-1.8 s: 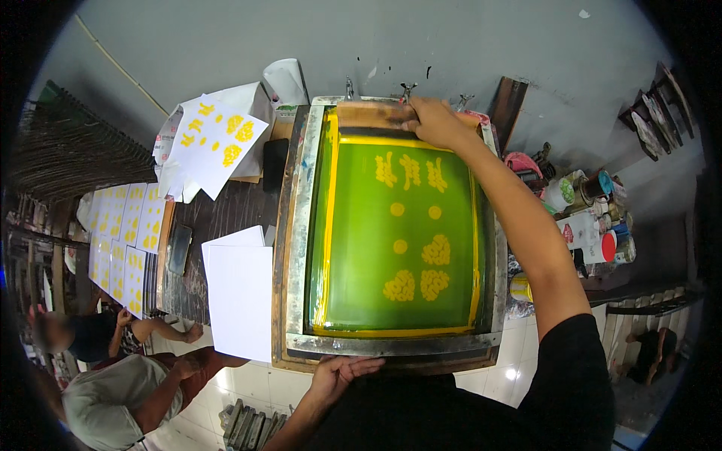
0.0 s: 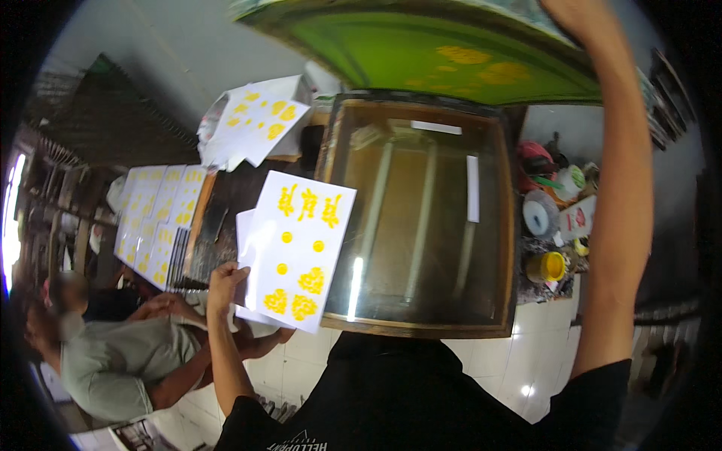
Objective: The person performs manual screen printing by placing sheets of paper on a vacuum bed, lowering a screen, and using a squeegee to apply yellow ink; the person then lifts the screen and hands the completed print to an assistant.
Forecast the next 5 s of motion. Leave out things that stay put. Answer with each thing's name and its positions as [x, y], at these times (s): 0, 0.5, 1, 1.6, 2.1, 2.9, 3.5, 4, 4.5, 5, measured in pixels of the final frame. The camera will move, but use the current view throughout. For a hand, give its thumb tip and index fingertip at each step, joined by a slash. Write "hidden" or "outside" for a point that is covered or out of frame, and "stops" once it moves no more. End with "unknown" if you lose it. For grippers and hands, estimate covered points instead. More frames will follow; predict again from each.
green mesh printing screen with metal frame: [440, 47] [442, 47] [445, 48] [444, 37] [457, 43] [423, 198] [421, 200] [416, 196] [422, 197] [433, 178]
wooden squeegee: hidden hidden hidden hidden hidden [420, 262] [429, 153] [429, 98] [430, 152] [439, 231]
white paper sheet: [300, 250] [231, 289] [231, 289] [231, 289] [231, 289] [231, 289] [231, 289] [231, 289] hidden hidden
white paper sheet: [245, 254] [283, 260] [308, 273] [401, 211] [421, 201] hidden hidden hidden hidden hidden
left hand: [246, 270]/[246, 273] [292, 334]/[294, 306] [364, 331]/[370, 314] [441, 190]/[433, 161] [466, 168]/[451, 138] [376, 305]/[389, 302] [370, 317]/[389, 318] [373, 316]/[388, 315] [374, 311]/[387, 311] [369, 309]/[396, 285]

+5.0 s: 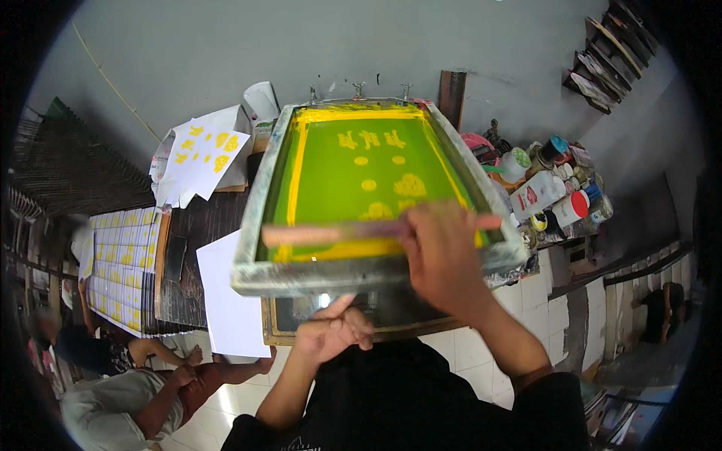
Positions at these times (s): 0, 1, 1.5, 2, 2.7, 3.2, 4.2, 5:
green mesh printing screen with metal frame: [370, 183] hidden hidden [371, 60] [373, 49] [381, 133] [368, 208] [366, 206]
wooden squeegee: [381, 231] hidden hidden hidden hidden [393, 52] [373, 171] [372, 124]
white paper sheet: hidden [211, 302] [208, 305] [119, 193] stops
white paper sheet: [231, 302] [231, 302] [231, 302] [277, 297] [368, 210] [388, 215] stops
left hand: [332, 320]/[354, 292] [165, 318]/[156, 311] [245, 336]/[245, 326] [296, 264]/[273, 237] [412, 171]/[398, 146] [336, 190]/[344, 167] [339, 329]/[360, 329] [339, 325]/[356, 324]

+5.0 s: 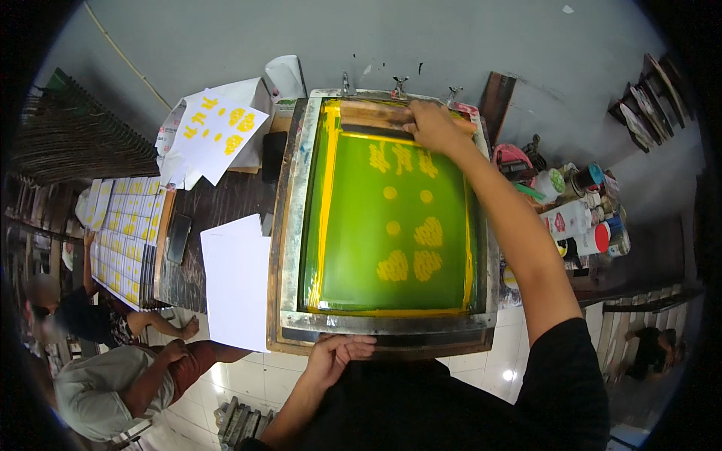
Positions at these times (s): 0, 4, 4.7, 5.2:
green mesh printing screen with metal frame: [390, 212] [436, 50] [395, 217] [390, 211]
wooden squeegee: [406, 120] hidden [392, 282] [394, 222]
white paper sheet: [237, 284] [394, 214] hidden hidden
left hand: [346, 337]/[364, 337] [456, 167]/[437, 132] [347, 331]/[356, 332] [337, 335]/[359, 335]
right hand: [407, 127]/[415, 115] outside [395, 298]/[403, 268] [397, 230]/[399, 215]

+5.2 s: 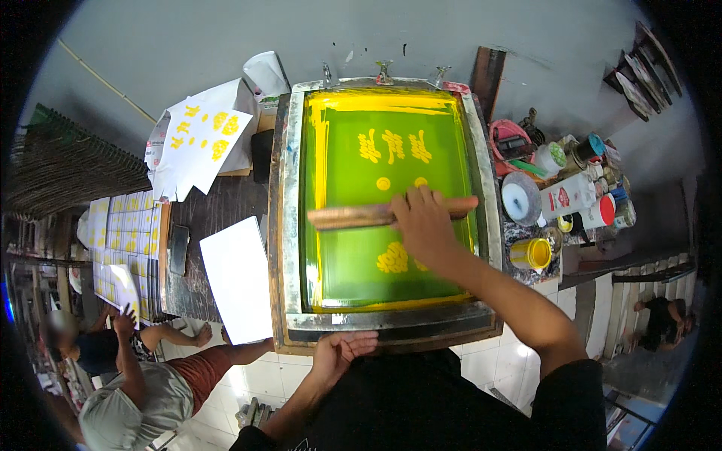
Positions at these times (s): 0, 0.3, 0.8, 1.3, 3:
wooden squeegee: [393, 213] [388, 123] [388, 85] [399, 191] hidden
left hand: [346, 332]/[368, 330] [346, 343]/[368, 340] [351, 340]/[365, 332] [347, 332]/[364, 334] [197, 316]/[188, 308]
right hand: [397, 221]/[397, 205] [391, 135]/[391, 113] [390, 91]/[394, 77] [403, 199]/[408, 182] unknown

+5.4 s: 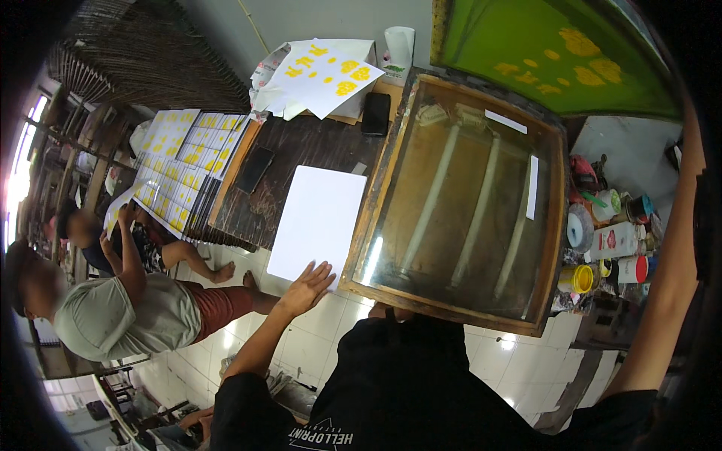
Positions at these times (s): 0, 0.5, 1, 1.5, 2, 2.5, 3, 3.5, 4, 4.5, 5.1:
green mesh printing screen with metal frame: hidden hidden hidden [562, 47] [562, 45] [531, 180] [486, 187] [479, 189] [479, 186] [486, 186] [537, 162]
wooden squeegee: hidden hidden hidden hidden hidden [556, 168] [479, 250] [499, 140] [502, 95] [499, 157] [564, 152]
white paper sheet: [317, 225] [320, 215] [408, 224] [477, 194] [491, 185] hidden hidden hidden hidden hidden hidden
left hand: [330, 292]/[335, 273] [328, 263]/[333, 257] [438, 288]/[442, 268] [510, 186]/[504, 154] [528, 169]/[519, 137] [464, 258]/[464, 252] [428, 288]/[438, 285] [415, 307]/[432, 307] [420, 296]/[437, 300] [423, 290]/[438, 295] [448, 235]/[463, 220]

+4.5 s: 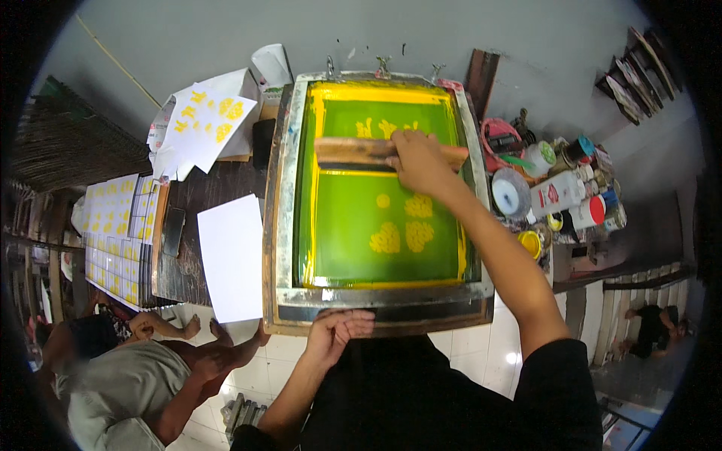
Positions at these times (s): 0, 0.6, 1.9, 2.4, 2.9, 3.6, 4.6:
green mesh printing screen with metal frame: [384, 189] [404, 169] hidden [420, 32] [406, 19] [426, 33] [384, 189]
wooden squeegee: [390, 154] [413, 162] hidden hidden hidden hidden [392, 203]
white paper sheet: hidden hidden [200, 291] [104, 303] stops
white paper sheet: [230, 259] [230, 259] [230, 259] [287, 266] [361, 206] [395, 191] hidden
left hand: [346, 314]/[363, 314] [336, 268]/[352, 245] [269, 320]/[269, 306] [336, 317]/[333, 295] [412, 174]/[403, 145] [433, 120]/[415, 93] [345, 314]/[361, 316]
right hand: [391, 162]/[395, 148] [458, 190]/[476, 161] unknown

